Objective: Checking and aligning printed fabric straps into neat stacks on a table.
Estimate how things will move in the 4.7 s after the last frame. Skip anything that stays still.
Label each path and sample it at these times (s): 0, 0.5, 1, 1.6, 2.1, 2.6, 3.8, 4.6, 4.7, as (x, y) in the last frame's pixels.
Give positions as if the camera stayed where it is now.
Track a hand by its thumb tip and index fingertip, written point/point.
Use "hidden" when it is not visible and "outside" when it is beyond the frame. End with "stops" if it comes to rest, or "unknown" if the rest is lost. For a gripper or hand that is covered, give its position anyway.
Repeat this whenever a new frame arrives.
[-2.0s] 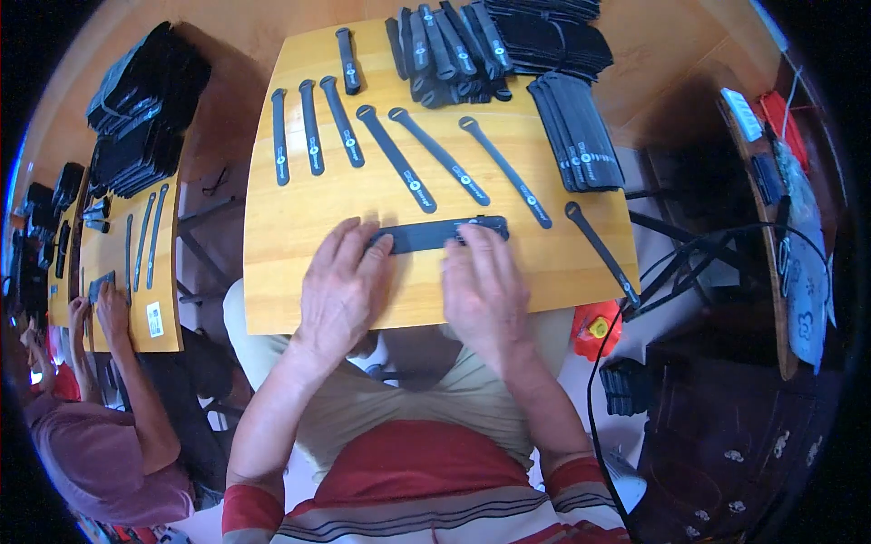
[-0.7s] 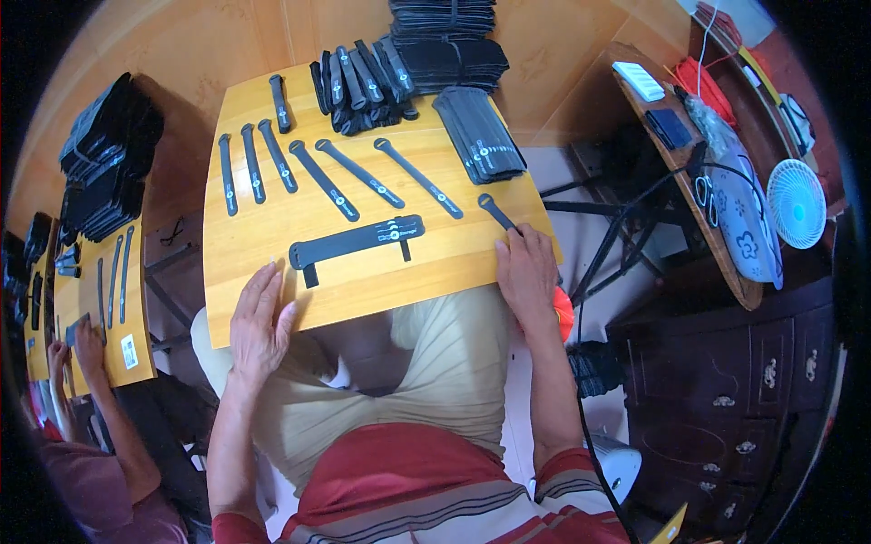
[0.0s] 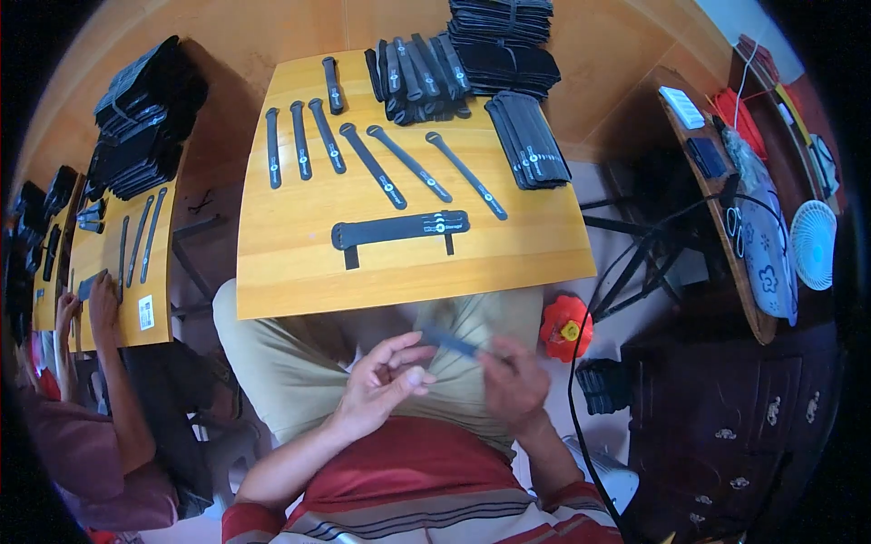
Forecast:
black printed fabric strap: (460, 345) (414, 346) (412, 276) (403, 241) stops
left hand: (418, 373)/(417, 338) (365, 344)/(360, 325) (340, 285)/(340, 276) (333, 255)/(334, 257) stops
right hand: (498, 358)/(488, 347) (462, 358)/(455, 338) (478, 277)/(477, 270) (476, 241)/(475, 234) stops

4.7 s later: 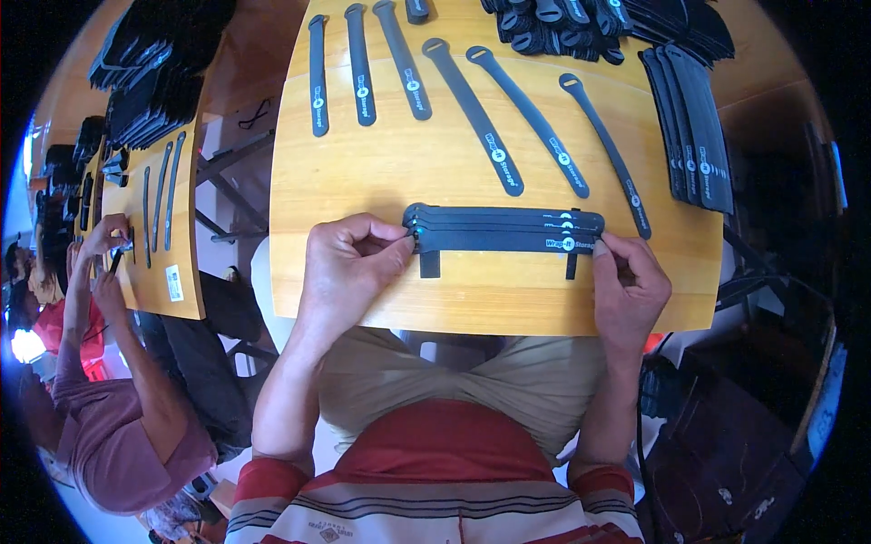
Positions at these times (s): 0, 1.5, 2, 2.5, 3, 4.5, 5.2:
black printed fabric strap: (505, 241) (501, 240) (503, 241) (502, 241) (501, 236) (488, 226) (480, 224)
left hand: (408, 245)/(406, 241) (402, 240)/(401, 242) (403, 238)/(400, 241) (403, 240)/(402, 243) (408, 244)/(404, 240) (546, 249)/(544, 234) (572, 228)/(560, 219)
right hand: (599, 246)/(601, 238) (596, 247)/(598, 244) (595, 251)/(600, 245) (589, 257)/(594, 244) (587, 264)/(590, 241) (590, 242)/(592, 230) (592, 236)/(593, 220)

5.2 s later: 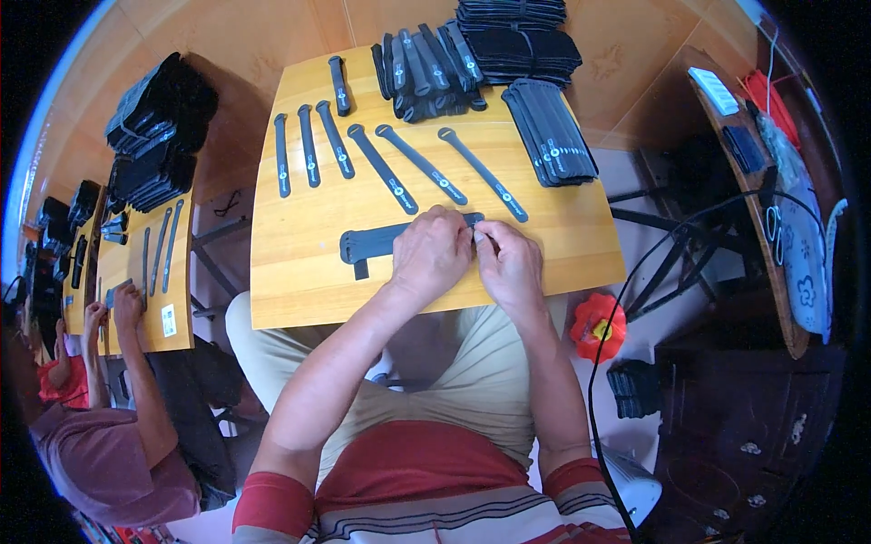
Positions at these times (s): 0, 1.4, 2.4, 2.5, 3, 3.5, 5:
black printed fabric strap: (397, 245) (266, 324) (420, 307) (418, 296) (415, 251) (415, 244) (418, 250)
left hand: (465, 232)/(457, 230) (224, 365)/(236, 364) (360, 332)/(366, 331) (353, 317)/(361, 317) (350, 263)/(354, 258) (345, 258)/(348, 257) (346, 264)/(347, 265)
right hand: (483, 234)/(483, 224) (475, 249)/(480, 230) (488, 278)/(480, 270) (488, 269)/(477, 266) (493, 239)/(485, 235) (493, 232)/(492, 222) (493, 241)/(494, 235)

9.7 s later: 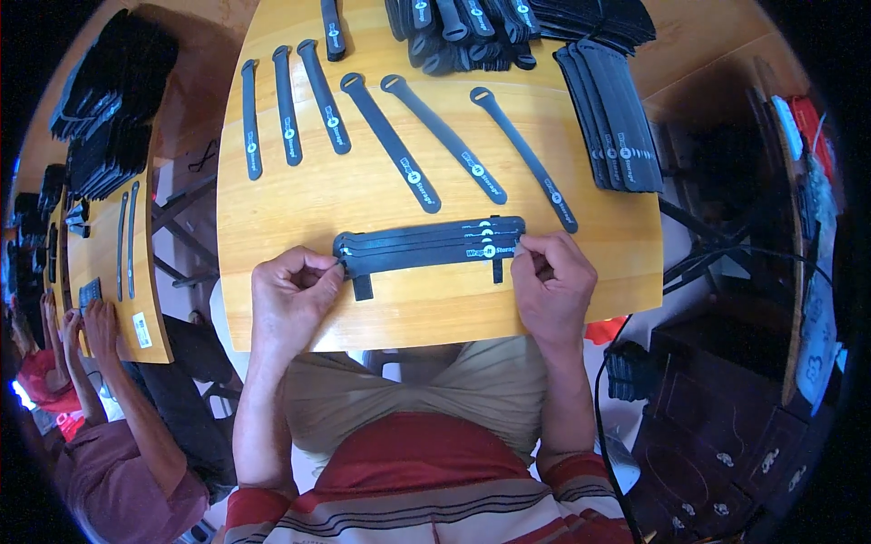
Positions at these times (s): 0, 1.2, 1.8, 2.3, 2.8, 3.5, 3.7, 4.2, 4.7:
black printed fabric strap: (528, 156) (528, 156) (528, 156) (528, 156) (528, 156) (568, 255) (597, 316) (489, 459) (437, 330)
left hand: (339, 269)/(337, 271) (343, 268)/(342, 269) (340, 268)/(330, 257) (408, 314)/(390, 252) (366, 311)/(350, 254) (370, 308)/(353, 253) (386, 338)/(360, 289) (438, 418)/(456, 412) (365, 350)/(364, 336)
right hand: (521, 249)/(524, 245) (524, 247)/(525, 240) (519, 247)/(520, 232) (437, 291)/(447, 242) (511, 260)/(522, 219) (573, 329)/(581, 316) (589, 368)/(594, 361) (523, 460)/(536, 458) (528, 320)/(528, 302)

